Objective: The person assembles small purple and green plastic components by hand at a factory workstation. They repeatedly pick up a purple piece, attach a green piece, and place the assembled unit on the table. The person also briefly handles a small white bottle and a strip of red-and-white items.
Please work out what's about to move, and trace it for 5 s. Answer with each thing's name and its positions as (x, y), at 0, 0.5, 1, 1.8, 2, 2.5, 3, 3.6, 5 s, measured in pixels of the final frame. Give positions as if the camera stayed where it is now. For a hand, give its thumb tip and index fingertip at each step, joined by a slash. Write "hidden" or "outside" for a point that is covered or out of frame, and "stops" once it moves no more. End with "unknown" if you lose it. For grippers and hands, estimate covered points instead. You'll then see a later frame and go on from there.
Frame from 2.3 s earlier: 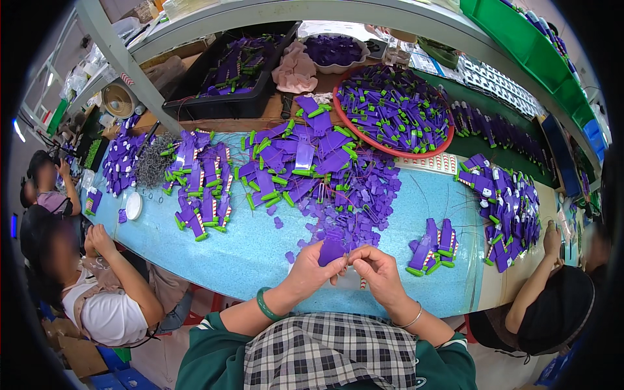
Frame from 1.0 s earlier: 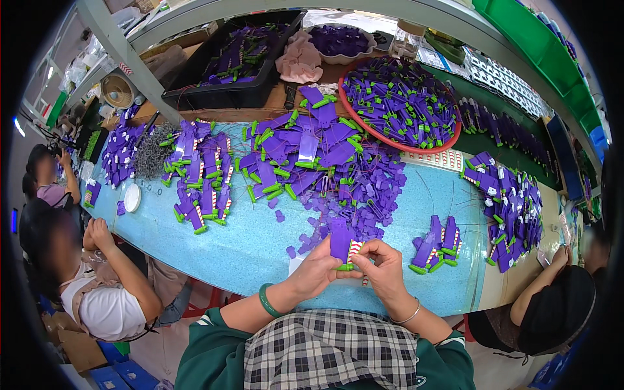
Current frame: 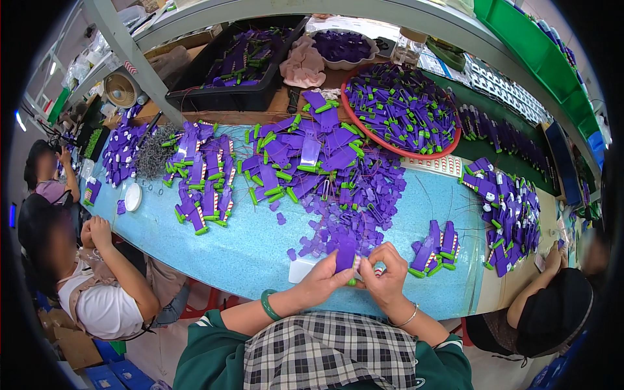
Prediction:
purple toy wing with green tip: (346, 256) (350, 265) (360, 279) (356, 285) (357, 284) (369, 253) (395, 246) (379, 270) (349, 278)
red-and-white striped sticker: (357, 263) (357, 269) (364, 286) (373, 285) (378, 277) (390, 258) (415, 250) (406, 267) (366, 286)
left hand: (355, 270)/(362, 259) (348, 251)/(360, 270) (358, 272)/(357, 285) (339, 284)/(345, 286) (341, 286)/(348, 285) (362, 258)/(361, 253) (382, 251)/(379, 249) (364, 269)/(367, 261) (349, 284)/(352, 277)
right hand: (365, 260)/(369, 263) (341, 283)/(344, 237) (368, 258)/(350, 253) (345, 264)/(342, 276) (353, 286)/(354, 302) (376, 271)/(374, 254) (381, 256)/(384, 243) (372, 277)/(367, 262) (363, 288)/(358, 268)

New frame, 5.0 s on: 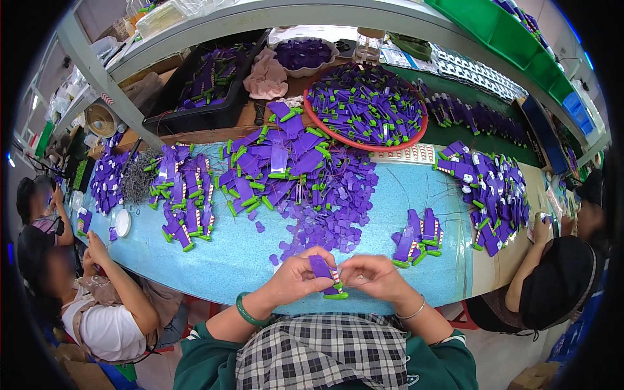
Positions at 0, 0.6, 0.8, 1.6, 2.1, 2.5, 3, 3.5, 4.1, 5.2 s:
purple toy wing with green tip: (325, 274) (279, 235) (290, 241) (338, 267) (331, 257) (332, 248) (399, 216) stops
purple toy wing with green tip: hidden hidden hidden hidden hidden hidden (300, 165) (281, 185) (316, 260) (324, 246)
red-and-white striped sticker: (335, 279) (307, 255) (297, 247) hidden hidden hidden (403, 221) stops
red-and-white striped sticker: (349, 275) (349, 275) (349, 275) (349, 275) (349, 275) (349, 275) (349, 275) (349, 275) (342, 278) (341, 251)
small purple plastic cap: hidden hidden (366, 227) (343, 263) hidden hidden hidden hidden hidden hidden
left hand: (331, 282)/(333, 275) (288, 238)/(289, 231) (293, 238)/(300, 235) (342, 272)/(339, 267) (337, 254)/(343, 259) (338, 242)/(342, 241) (314, 175)/(303, 165) (270, 190)/(270, 182) (325, 266)/(327, 257) (326, 252)/(333, 236)
right hand: (346, 284)/(338, 265) (358, 237)/(367, 231) (365, 234)/(368, 228) (346, 261)/(351, 260) (347, 249)/(345, 235) (378, 246)/(381, 211) (430, 228)/(440, 206) (349, 275)/(351, 268) (347, 273)/(345, 269) (340, 258)/(345, 256)

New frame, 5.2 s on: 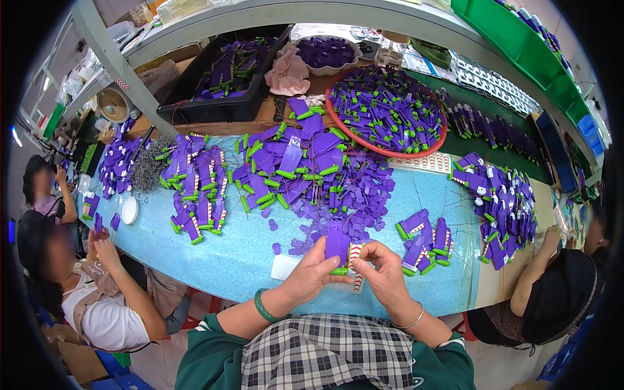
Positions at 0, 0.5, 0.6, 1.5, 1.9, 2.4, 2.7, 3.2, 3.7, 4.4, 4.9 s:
purple toy wing with green tip: (337, 249) (339, 250) (339, 250) (344, 263) (350, 274) (338, 274) (343, 268) (347, 288) (356, 268) (364, 252) (361, 249)
red-and-white striped sticker: (355, 255) (353, 256) (353, 256) (356, 264) (339, 275) (348, 270) (349, 275) (360, 287) (367, 264) (379, 253) (376, 249)
left hand: (339, 255)/(346, 239) (341, 264)/(350, 243) (341, 266)/(351, 244) (350, 277)/(357, 263) (353, 271)/(354, 291) (335, 274)/(334, 273) (335, 277)/(335, 281) (333, 288)/(340, 288) (343, 267)/(349, 264) (352, 253)/(345, 250) (340, 257)/(341, 245)
right hand: (352, 262)/(357, 260) (350, 264)/(356, 260) (350, 265)/(356, 260) (352, 266)/(362, 260) (338, 275)/(338, 267) (360, 254)/(350, 243) (353, 260)/(350, 258) (340, 264)/(336, 277) (366, 265)/(366, 262) (366, 266)/(364, 249) (362, 263)/(364, 243)

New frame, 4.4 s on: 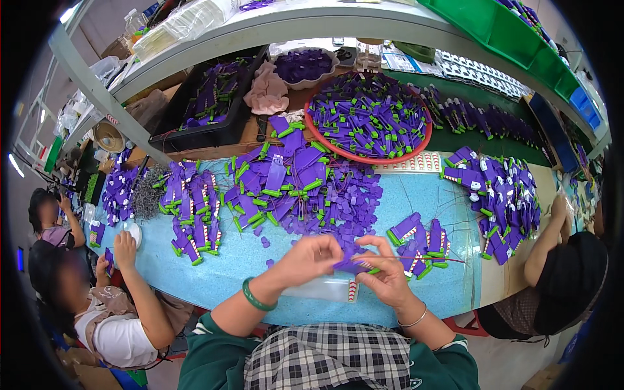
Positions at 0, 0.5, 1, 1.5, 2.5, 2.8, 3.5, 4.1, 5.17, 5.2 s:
purple toy wing with green tip: (355, 262) (349, 260) (349, 283) (330, 291) (323, 263) (338, 280) (340, 287) (417, 250) stops
purple toy wing with green tip: (275, 177) (275, 177) (275, 177) (275, 177) (275, 177) (275, 177) (275, 177) (278, 167) (308, 249) (308, 249)
red-and-white striped sticker: (363, 263) (365, 258) (359, 276) (341, 291) hidden hidden hidden hidden hidden hidden
left hand: (342, 264)/(335, 261) (331, 269)/(331, 257) (328, 283)/(331, 273) (339, 300)/(334, 294) (329, 265)/(334, 264) (350, 289)/(344, 276) (350, 286)/(347, 292) (280, 179)/(268, 159) (330, 271)/(339, 265) (335, 274)/(344, 268)
right hand: (358, 275)/(353, 259) (355, 273)/(355, 253) (364, 289)/(352, 273) (354, 305)/(345, 282) (359, 272)/(355, 265) (351, 276)/(357, 266) (348, 277)/(354, 275) (383, 274)/(386, 259) (356, 282)/(352, 280) (356, 283)/(352, 280)

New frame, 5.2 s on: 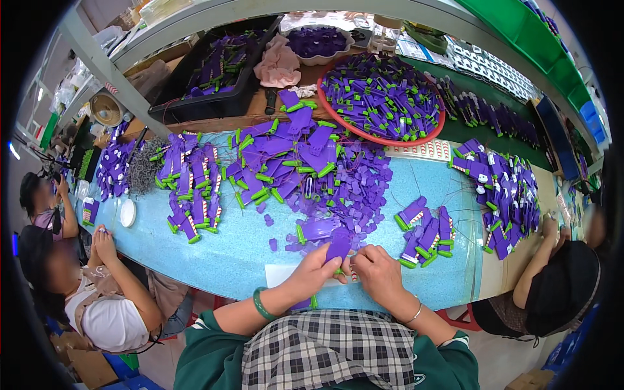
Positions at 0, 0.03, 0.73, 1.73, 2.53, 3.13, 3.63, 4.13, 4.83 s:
purple toy wing with green tip: (338, 248) (339, 248) (337, 242) (341, 240) (353, 266) (342, 262) (352, 281) (363, 261) (347, 239)
red-and-white striped sticker: (353, 271) (354, 272) (356, 248) (354, 247) (343, 268) (355, 263) (365, 281) (365, 263) (364, 240)
left hand: (337, 254)/(346, 248) (341, 257)/(350, 252) (347, 254)/(351, 246) (345, 259)/(354, 236) (354, 259)/(355, 284) (336, 267)/(336, 270) (338, 283)/(341, 285) (354, 263)/(353, 258) (324, 235)/(327, 228)
right hand: (360, 267)/(357, 264) (360, 267)/(357, 264) (353, 258)/(358, 250) (351, 255)/(358, 252) (340, 270)/(339, 256) (354, 252)/(349, 249) (347, 260)/(344, 271) (361, 265)/(363, 255) (361, 254)/(360, 233)

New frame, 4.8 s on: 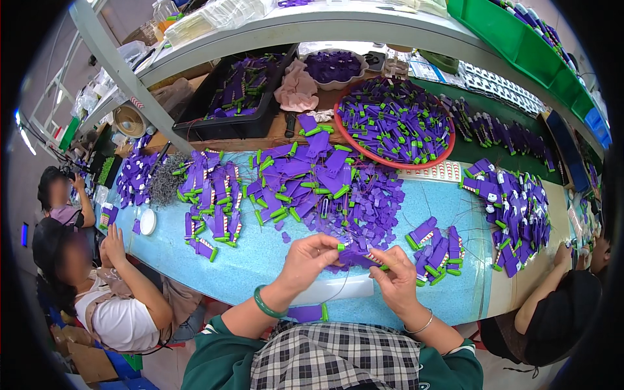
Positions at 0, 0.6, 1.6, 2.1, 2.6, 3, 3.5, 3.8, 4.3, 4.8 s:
purple toy wing with green tip: (359, 256) (362, 277) (308, 260) (343, 254) (357, 277) (353, 285) (328, 250) (381, 274) (439, 256) (439, 256)
purple toy wing with green tip: (330, 246) (330, 246) (330, 246) (330, 246) (330, 246) (330, 246) (330, 246) (330, 246) (315, 223) (312, 314)
white sticker backing strip: (330, 291) (330, 291) (330, 291) (330, 291) (330, 291) (330, 291) (330, 291) (330, 291) (327, 291) (415, 265)
red-and-white striped sticker: (373, 257) (369, 274) (319, 261) hidden hidden hidden (336, 254) hidden hidden hidden
small purple plastic cap: hidden hidden hidden (377, 251) (363, 272) hidden hidden hidden hidden hidden
left hand: (336, 252)/(339, 246) (340, 275)/(345, 267) (320, 264)/(317, 259) (346, 261)/(354, 256) (364, 288)/(360, 272) (359, 290)/(356, 290) (329, 242)/(339, 241) (369, 274)/(371, 260) (315, 231)/(313, 219) (315, 315)/(323, 320)
right hand: (371, 271)/(370, 251) (376, 286)/(367, 271) (394, 253)/(393, 248) (383, 259)/(379, 249) (366, 274)/(374, 270) (358, 278)/(363, 276) (421, 257)/(401, 232) (382, 277)/(385, 256) (370, 300)/(365, 284) (425, 292)/(425, 285)

